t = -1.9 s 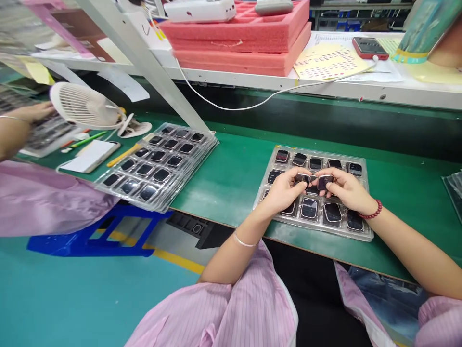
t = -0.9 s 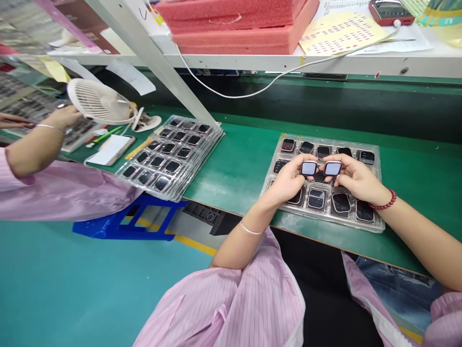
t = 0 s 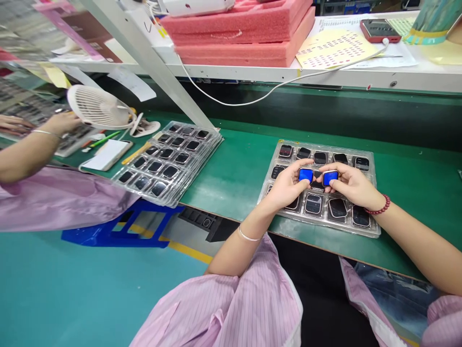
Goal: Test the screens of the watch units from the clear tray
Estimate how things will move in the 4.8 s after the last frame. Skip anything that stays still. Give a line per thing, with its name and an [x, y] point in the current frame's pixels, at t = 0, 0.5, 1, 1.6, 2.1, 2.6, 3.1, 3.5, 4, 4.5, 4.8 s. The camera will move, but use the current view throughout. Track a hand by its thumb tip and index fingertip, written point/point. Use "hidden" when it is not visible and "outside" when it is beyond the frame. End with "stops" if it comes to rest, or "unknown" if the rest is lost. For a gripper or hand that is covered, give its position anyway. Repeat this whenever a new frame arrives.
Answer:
left hand: [312, 183]/[314, 163] [315, 178]/[314, 175] [311, 174]/[314, 171] [309, 182]/[313, 169] [315, 178]/[315, 175] [306, 173]/[312, 165] [307, 183]/[313, 164] [310, 185]/[313, 169] [308, 181]/[314, 163] [312, 183]/[316, 165] [311, 183]/[315, 167]
right hand: [326, 184]/[318, 172] [326, 179]/[318, 174] [325, 184]/[321, 178] [327, 185]/[318, 173] [324, 185]/[321, 179] [329, 173]/[322, 174] [328, 182]/[321, 166] stops

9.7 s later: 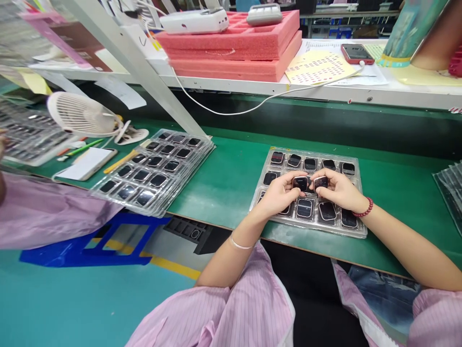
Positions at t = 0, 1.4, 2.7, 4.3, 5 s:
square black-screen smartwatch unit: [320, 183] [322, 185] hidden [361, 183] [321, 178]
left hand: [300, 193]/[309, 176] [302, 193]/[306, 174] [306, 187]/[304, 170] [284, 205]/[300, 173] [301, 188]/[304, 178]

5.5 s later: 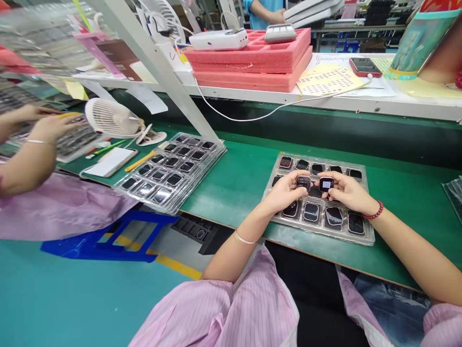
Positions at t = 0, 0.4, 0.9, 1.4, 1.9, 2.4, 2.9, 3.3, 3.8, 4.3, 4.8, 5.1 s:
square black-screen smartwatch unit: [303, 183] [313, 189] [312, 190] [313, 189] [308, 184] [301, 186] hidden hidden hidden [297, 186] [297, 186] hidden
square black-screen smartwatch unit: [326, 184] [326, 183] [324, 186] [323, 187] [324, 183] [328, 185] [321, 186] [316, 188] stops
square black-screen smartwatch unit: [334, 193] [334, 193] [334, 193] [334, 193] [334, 193] [334, 193] [334, 193] [334, 171] [328, 168] stops
square black-screen smartwatch unit: hidden hidden hidden hidden hidden hidden [355, 193] [351, 177] [348, 172] [347, 167] [344, 170] [346, 172]
left hand: [308, 191]/[310, 174] [312, 194]/[313, 171] [313, 196]/[313, 174] [313, 196]/[313, 176] [311, 191]/[312, 177] [307, 183]/[308, 180] [322, 185]/[323, 182] [340, 177]/[339, 173] [329, 175]/[336, 168] [331, 167]/[334, 156] [327, 175]/[336, 162] [325, 178]/[337, 166]
right hand: [326, 192]/[317, 176] [327, 189]/[320, 175] [325, 194]/[317, 180] [324, 194]/[316, 180] [325, 190]/[315, 176] [323, 182]/[321, 180] [354, 190]/[356, 191] [348, 175]/[352, 174] [343, 170]/[340, 168] [351, 169]/[344, 157] [347, 172]/[341, 161] [347, 177]/[341, 164]

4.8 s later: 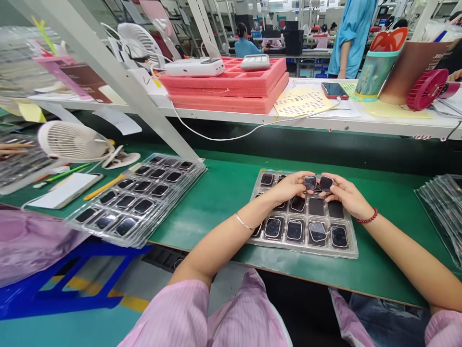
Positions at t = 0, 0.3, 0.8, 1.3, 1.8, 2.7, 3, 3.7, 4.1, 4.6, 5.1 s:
right hand: [327, 186]/[321, 174] [328, 191]/[322, 178] [327, 187]/[323, 183] [323, 191]/[321, 185] [323, 193]/[321, 186] [326, 194]/[320, 182] [325, 196]/[321, 185] [325, 190]/[319, 185] [328, 183]/[322, 183] [325, 193]/[321, 181] [324, 191]/[320, 185]

